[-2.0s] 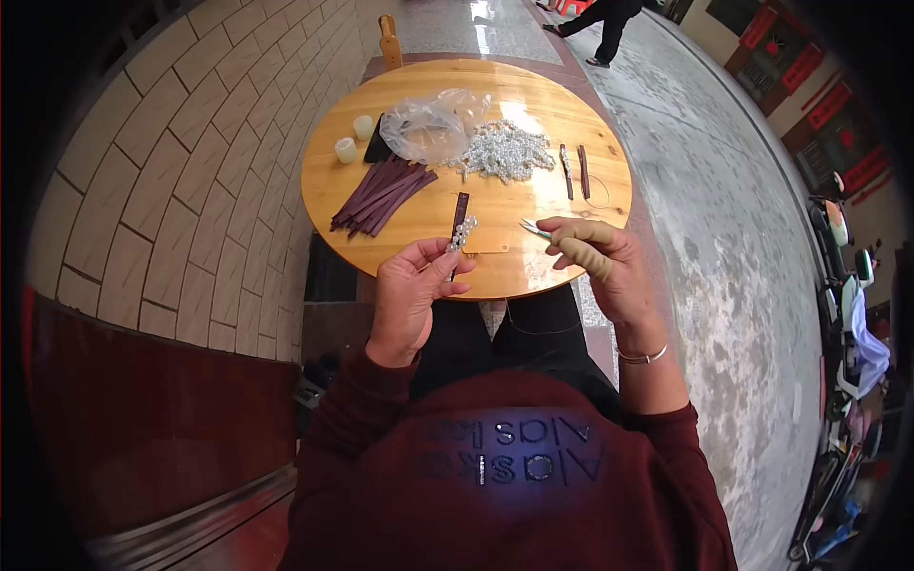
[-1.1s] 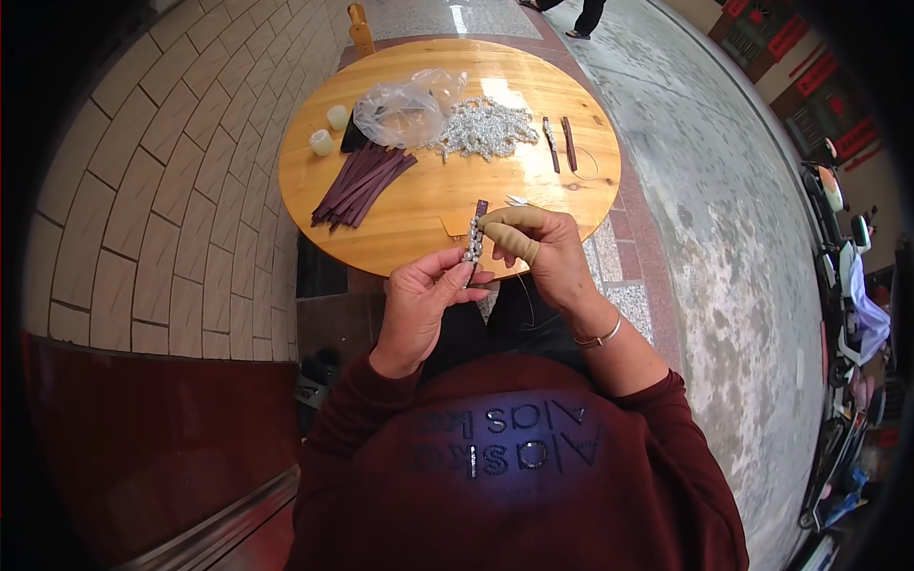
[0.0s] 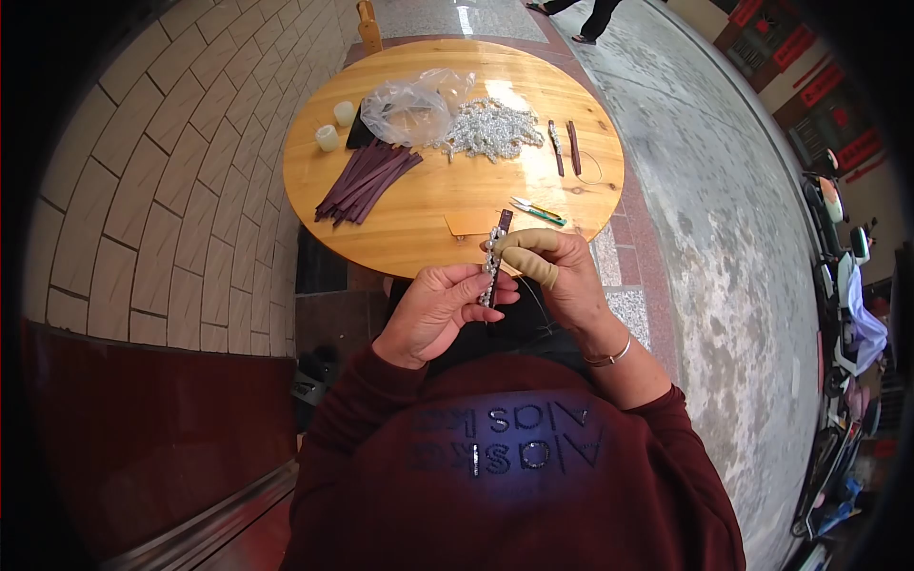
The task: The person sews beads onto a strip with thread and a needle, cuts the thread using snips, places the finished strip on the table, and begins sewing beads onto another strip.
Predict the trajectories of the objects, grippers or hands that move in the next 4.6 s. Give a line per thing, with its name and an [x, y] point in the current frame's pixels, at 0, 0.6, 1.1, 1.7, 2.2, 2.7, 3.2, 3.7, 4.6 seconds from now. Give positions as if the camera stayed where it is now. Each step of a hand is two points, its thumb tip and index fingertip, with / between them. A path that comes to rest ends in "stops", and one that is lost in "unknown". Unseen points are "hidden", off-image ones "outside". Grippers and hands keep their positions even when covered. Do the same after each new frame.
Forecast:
maroon strip with pearl beads: [494, 257] [479, 239] [471, 239] [467, 240] [465, 238] [462, 248] [463, 247] [464, 246] [491, 250]
needle with thread: hidden [490, 260] [478, 259] [470, 254] [465, 254] [468, 257] [468, 257] [470, 254] hidden
left hand: [484, 273]/[506, 272] [472, 264]/[482, 255] [465, 260]/[470, 249] [462, 263]/[461, 256] [461, 261]/[454, 254] [462, 266]/[455, 257] [462, 263]/[456, 258] [461, 260]/[454, 254] [477, 276]/[489, 259]
right hand: [511, 253]/[499, 247] [504, 272]/[505, 261] [487, 269]/[490, 260] [478, 270]/[483, 260] [475, 266]/[478, 254] [480, 269]/[483, 260] [479, 267]/[482, 258] [479, 264]/[486, 258] [506, 226]/[491, 225]

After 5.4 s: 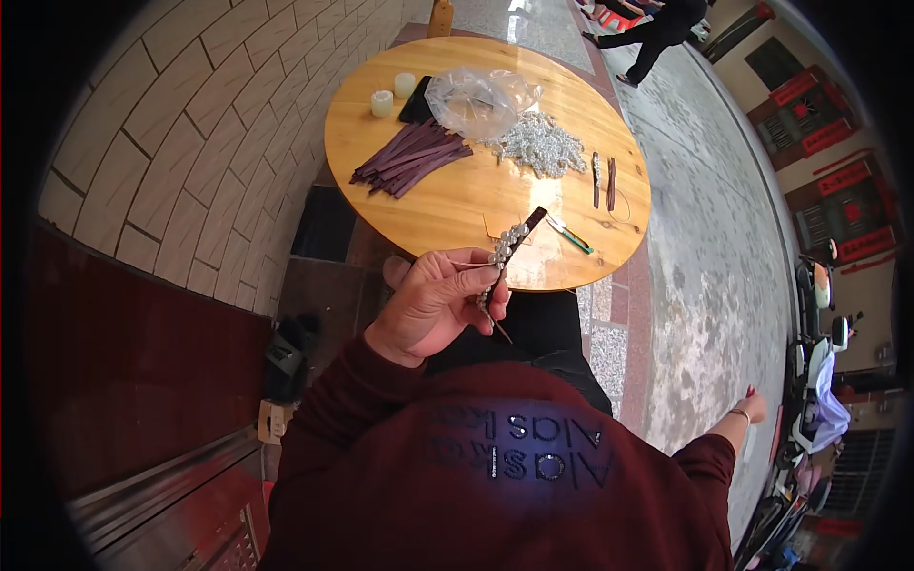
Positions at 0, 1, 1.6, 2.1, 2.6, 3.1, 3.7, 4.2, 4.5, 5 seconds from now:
maroon strip with pearl beads: [504, 254] [378, 206] [353, 194] [456, 213] [514, 259] [519, 274] [524, 279] [521, 283] stops
needle with thread: hidden hidden hidden [696, 297] [538, 255] [526, 272] [531, 281] [527, 281] [527, 282] [530, 288]
left hand: [486, 266]/[504, 265] [363, 216]/[380, 209] [351, 210]/[359, 201] [455, 226]/[451, 199] [504, 267]/[507, 253] [508, 278]/[511, 273] [515, 282]/[516, 279] [511, 281]/[514, 281] [512, 285]/[514, 284] [521, 297]/[516, 285]
right hand: [756, 393]/[752, 396] [736, 506]/[734, 508] [754, 482]/[754, 481] [714, 302]/[714, 289] [554, 276]/[556, 257] [540, 289]/[538, 270] [538, 290]/[537, 272] [538, 290]/[537, 272] [537, 293]/[535, 274] [535, 294]/[537, 280]

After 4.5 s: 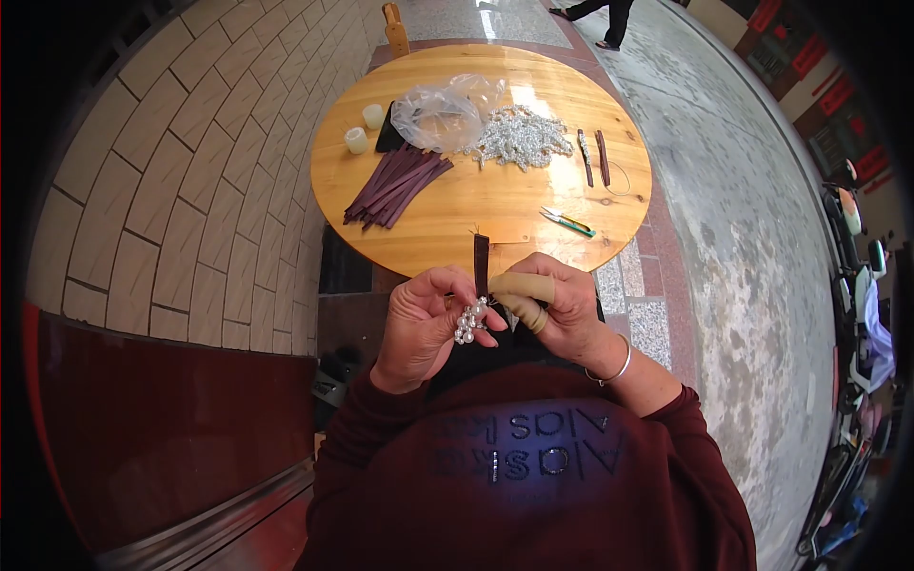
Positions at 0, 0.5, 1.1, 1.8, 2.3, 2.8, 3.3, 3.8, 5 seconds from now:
maroon strip with pearl beads: [477, 300] [480, 303] [483, 299] [485, 307] [484, 305] [485, 292] [483, 309] [376, 334] [422, 301]
needle with thread: [488, 294] [492, 300] [492, 305] hidden hidden [484, 295] [634, 241] hidden hidden
left hand: [467, 303]/[471, 300] [479, 312]/[475, 301] [481, 311]/[470, 299] [486, 320]/[481, 309] [485, 313]/[480, 303] [487, 307]/[483, 297] [475, 314]/[475, 306] [371, 330]/[374, 324] [416, 311]/[431, 306]
right hand: [503, 302]/[493, 286] [500, 304]/[496, 291] [503, 313]/[498, 297] [502, 316]/[502, 304] [505, 313]/[505, 307] [502, 307]/[500, 292] [678, 231]/[666, 203] unknown

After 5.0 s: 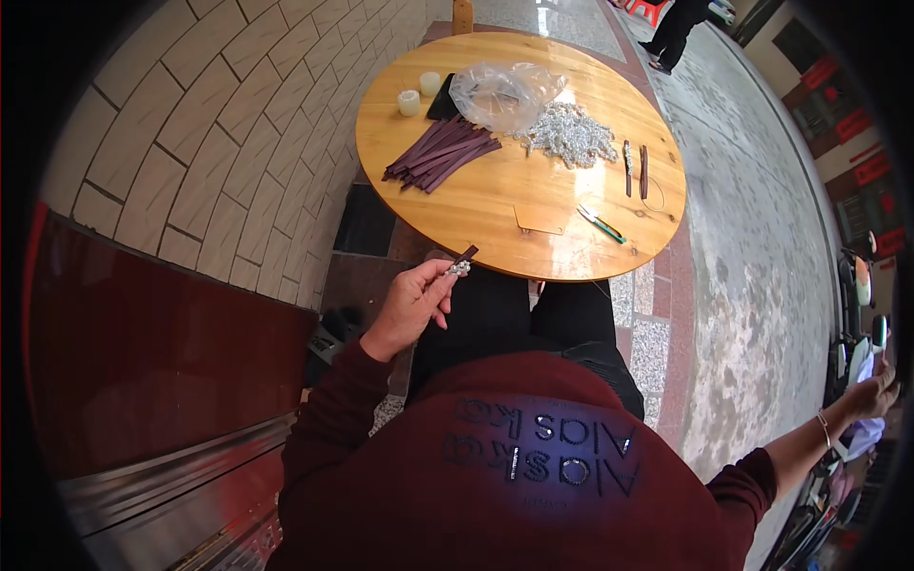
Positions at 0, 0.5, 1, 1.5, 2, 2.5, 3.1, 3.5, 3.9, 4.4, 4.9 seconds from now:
maroon strip with pearl beads: [458, 267] [511, 253] [531, 264] [539, 277] [543, 267] [546, 258] [557, 263] [554, 256] [556, 261] [549, 252] [545, 249]
needle with thread: hidden [617, 279] [557, 270] [559, 269] [560, 287] [565, 279] [568, 274] [571, 270] [573, 266] [572, 268] [557, 258]
left hand: [452, 275]/[466, 274] [511, 266]/[515, 260] [529, 274]/[537, 268] [536, 283]/[545, 275] [539, 274]/[548, 264] [542, 266]/[549, 253] [552, 272]/[559, 258] [547, 263]/[553, 252] [549, 266]/[556, 253] [544, 260]/[548, 248] [539, 255]/[542, 240]
right hand: [891, 368]/[893, 361] [631, 287]/[628, 277] [574, 279]/[574, 271] [573, 272]/[571, 265] [571, 301]/[574, 296] [579, 294]/[581, 281] [574, 276]/[580, 260] [591, 274]/[594, 261] [584, 282]/[581, 272] [585, 287]/[591, 273] [565, 275]/[572, 266]

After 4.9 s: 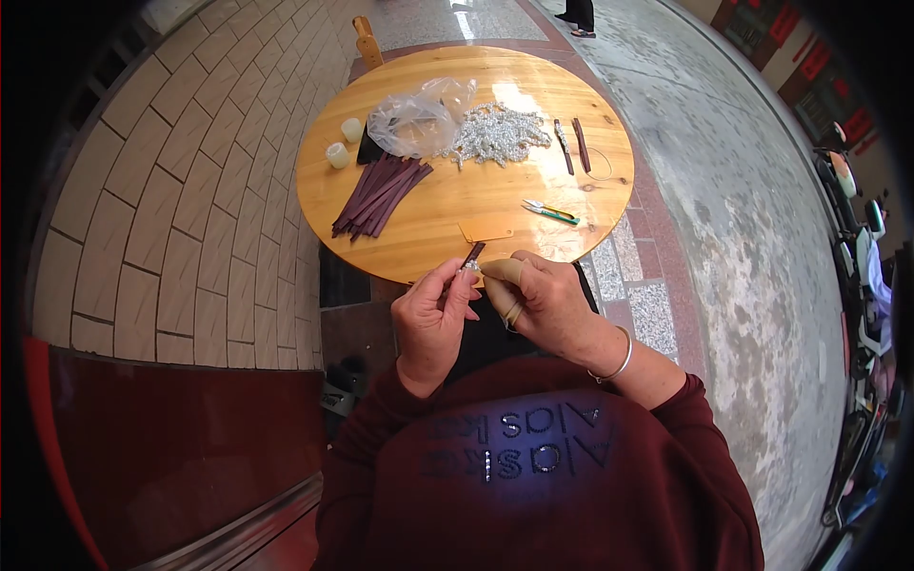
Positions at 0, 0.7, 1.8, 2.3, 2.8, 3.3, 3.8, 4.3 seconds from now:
maroon strip with pearl beads: [470, 266] [464, 267] [456, 266] [429, 285] [450, 272] [462, 271] [463, 279] [474, 297]
needle with thread: [480, 273] [474, 269] [464, 270] [465, 256] [467, 277] [470, 276] [467, 280] [480, 285]
left hand: [465, 274]/[466, 258] [467, 277]/[461, 262] [459, 272]/[450, 260] [471, 284]/[468, 275] [459, 272]/[450, 261] [462, 282]/[456, 268] [461, 287]/[458, 275] [480, 306]/[482, 290]
right hand: [494, 286]/[496, 276] [484, 280]/[491, 274] [476, 277]/[478, 269] [476, 267]/[480, 257] [476, 282]/[480, 280] [476, 280]/[482, 286] [485, 270]/[488, 277] [490, 283]/[482, 282]

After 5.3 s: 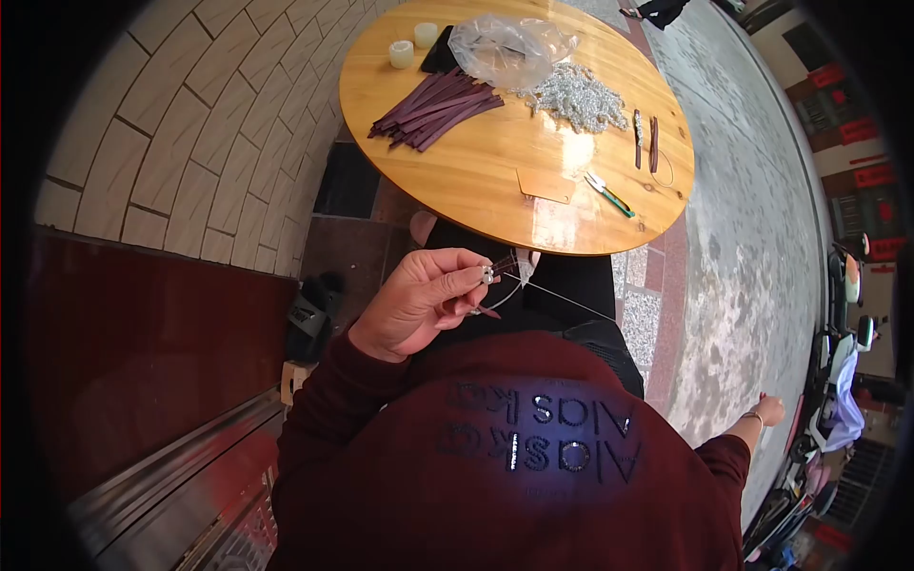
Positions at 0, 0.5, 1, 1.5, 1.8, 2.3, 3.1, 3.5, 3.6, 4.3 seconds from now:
maroon strip with pearl beads: [488, 274] [446, 290] [378, 314] [341, 335] [340, 325] [336, 325] [334, 300] [419, 261] [448, 258] [569, 267]
left hand: [473, 269]/[488, 271] [434, 279]/[448, 288] [366, 303]/[381, 308] [331, 330]/[351, 325] [336, 329]/[357, 316] [326, 323]/[343, 316] [328, 302]/[342, 295] [409, 265]/[428, 268] [439, 263]/[455, 268] [559, 269]/[574, 279]
right hand: [779, 396]/[770, 395] [753, 463]/[748, 467] [745, 479]/[743, 481] [746, 470]/[744, 474] [747, 468]/[746, 472] [750, 463]/[749, 468] [764, 464]/[763, 470] [824, 353]/[825, 345] [813, 324]/[814, 312] [591, 283]/[597, 267]

